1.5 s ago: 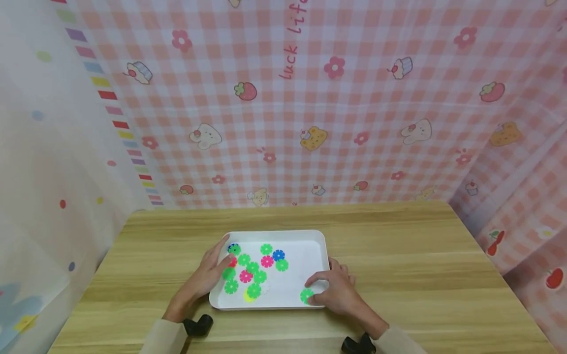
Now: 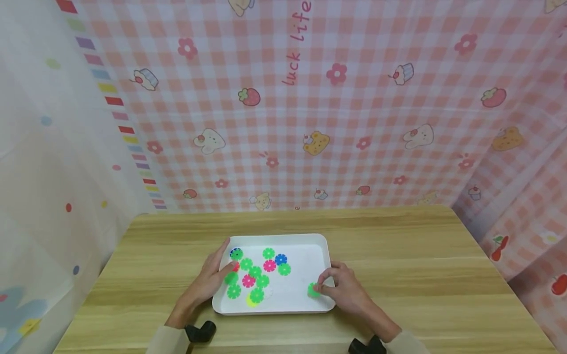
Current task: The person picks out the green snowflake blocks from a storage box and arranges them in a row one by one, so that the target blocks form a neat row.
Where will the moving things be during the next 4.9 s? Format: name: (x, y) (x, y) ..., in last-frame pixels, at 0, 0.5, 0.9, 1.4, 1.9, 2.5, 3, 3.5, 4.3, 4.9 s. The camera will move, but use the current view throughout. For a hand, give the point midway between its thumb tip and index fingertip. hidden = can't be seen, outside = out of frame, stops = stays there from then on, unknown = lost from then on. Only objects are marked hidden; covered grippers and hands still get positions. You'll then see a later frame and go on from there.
green snowflake block: (314, 290) (334, 265) (356, 251) (356, 249) (347, 254) stops
right hand: (314, 282) (334, 258) (353, 245) (354, 241) (345, 246) (344, 249) (345, 250) (338, 242) (287, 246) (283, 260)

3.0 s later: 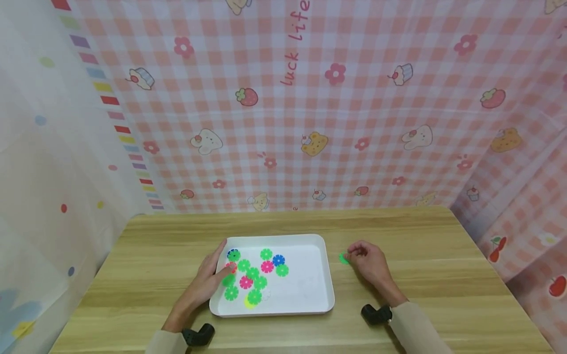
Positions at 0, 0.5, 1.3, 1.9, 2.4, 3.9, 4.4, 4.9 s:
green snowflake block: (283, 270) (283, 270) (283, 270) (281, 272) (281, 270) (287, 265) (304, 252) (333, 246)
right hand: (343, 250) (337, 243) (284, 247) (280, 261) (280, 265) (284, 259) (301, 247) (328, 241)

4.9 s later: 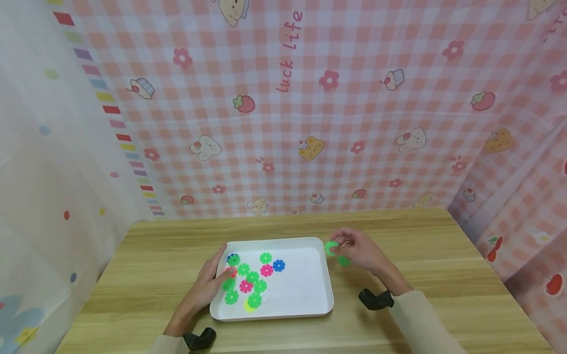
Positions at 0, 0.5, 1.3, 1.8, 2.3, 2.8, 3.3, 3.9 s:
green snowflake block: (331, 248) (356, 254) (358, 258) stops
right hand: (327, 243) (350, 248) (353, 252) (353, 252) (354, 252) (352, 246) (306, 241) (269, 253)

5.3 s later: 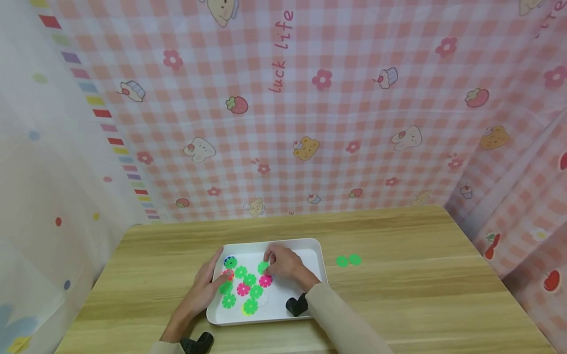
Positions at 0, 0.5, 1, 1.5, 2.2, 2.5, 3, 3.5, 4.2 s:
green snowflake block: (263, 267) (265, 268) (276, 262) (302, 251) (356, 248) (367, 252) (368, 258) stops
right hand: (265, 264) (266, 261) (276, 257) (302, 246) (353, 242) (365, 246) stops

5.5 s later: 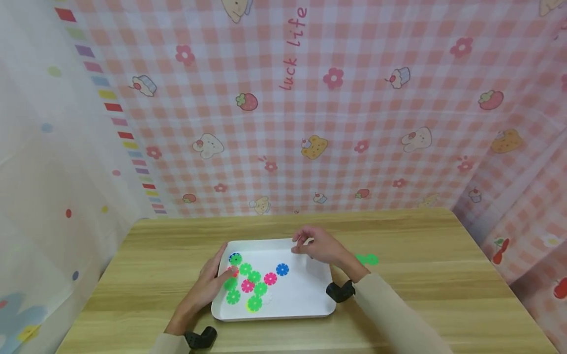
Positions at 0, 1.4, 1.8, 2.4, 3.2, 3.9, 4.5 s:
green snowflake block: (260, 289) (259, 289) (260, 289) (262, 289) (270, 284) (294, 266) (329, 250)
right hand: (292, 244) (260, 283) (261, 285) (263, 284) (271, 277) (291, 260) (326, 245)

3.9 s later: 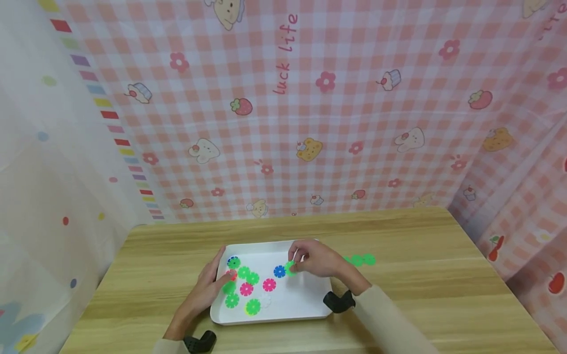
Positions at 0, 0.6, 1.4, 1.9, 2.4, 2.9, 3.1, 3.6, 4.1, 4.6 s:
green snowflake block: (291, 267) (326, 251) (376, 250) (381, 256) stops
right hand: (288, 262) (323, 246) (372, 243) (377, 249) (377, 251) (377, 251) (377, 251) (377, 250) (363, 239) (322, 237)

